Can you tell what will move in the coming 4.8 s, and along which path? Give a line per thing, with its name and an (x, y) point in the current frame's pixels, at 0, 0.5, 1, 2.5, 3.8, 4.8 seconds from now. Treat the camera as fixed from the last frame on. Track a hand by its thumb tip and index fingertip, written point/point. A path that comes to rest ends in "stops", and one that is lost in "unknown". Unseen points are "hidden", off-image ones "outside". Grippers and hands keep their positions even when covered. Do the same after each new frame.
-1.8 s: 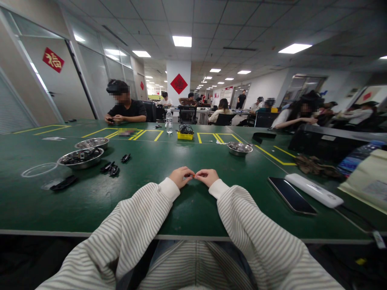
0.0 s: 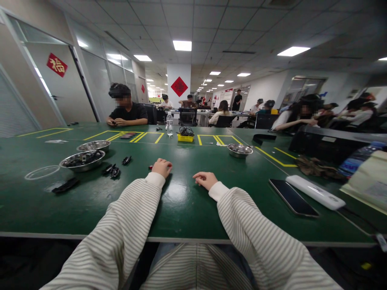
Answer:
small black and red component: (150, 168) (150, 168) (150, 168) (188, 181) (188, 177) (187, 177)
small red plastic piece: (171, 165) (193, 177) hidden (193, 182) (194, 178) (193, 177)
left hand: (172, 168)/(172, 167) (192, 182)/(192, 180) (184, 176)/(187, 170) (191, 184)/(191, 182) (192, 180)/(193, 178) (192, 180)/(193, 178)

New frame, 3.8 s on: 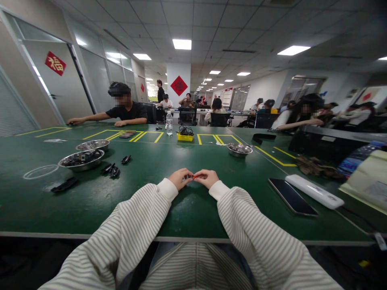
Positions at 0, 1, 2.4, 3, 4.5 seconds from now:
small black and red component: (187, 176) (187, 176) hidden hidden (152, 167)
left hand: (192, 180)/(193, 178) (191, 179)/(193, 177) (158, 167)/(159, 167) (156, 166)/(154, 164) (173, 172)/(172, 171)

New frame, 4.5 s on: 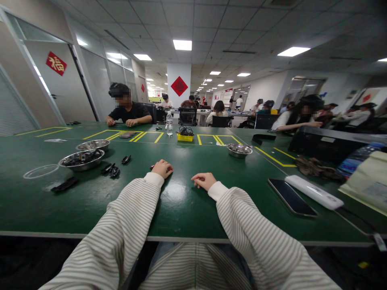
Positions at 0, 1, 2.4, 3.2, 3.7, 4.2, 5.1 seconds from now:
small black and red component: (152, 167) (152, 167) (182, 170) (187, 179) stops
left hand: (172, 172)/(172, 171) (194, 176)/(194, 179) (182, 172)/(184, 167) (191, 181)/(192, 179) (191, 179)/(191, 177) (192, 179)/(190, 178) (192, 181)/(194, 179)

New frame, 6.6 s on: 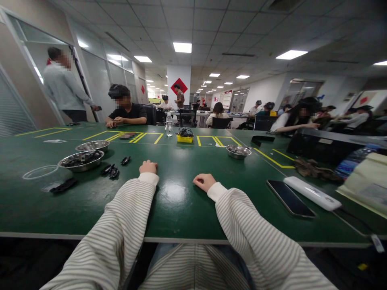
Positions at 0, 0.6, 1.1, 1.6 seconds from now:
left hand: (156, 166)/(157, 166) (160, 167)/(162, 167) (176, 170)/(179, 168) (193, 184)/(195, 181)

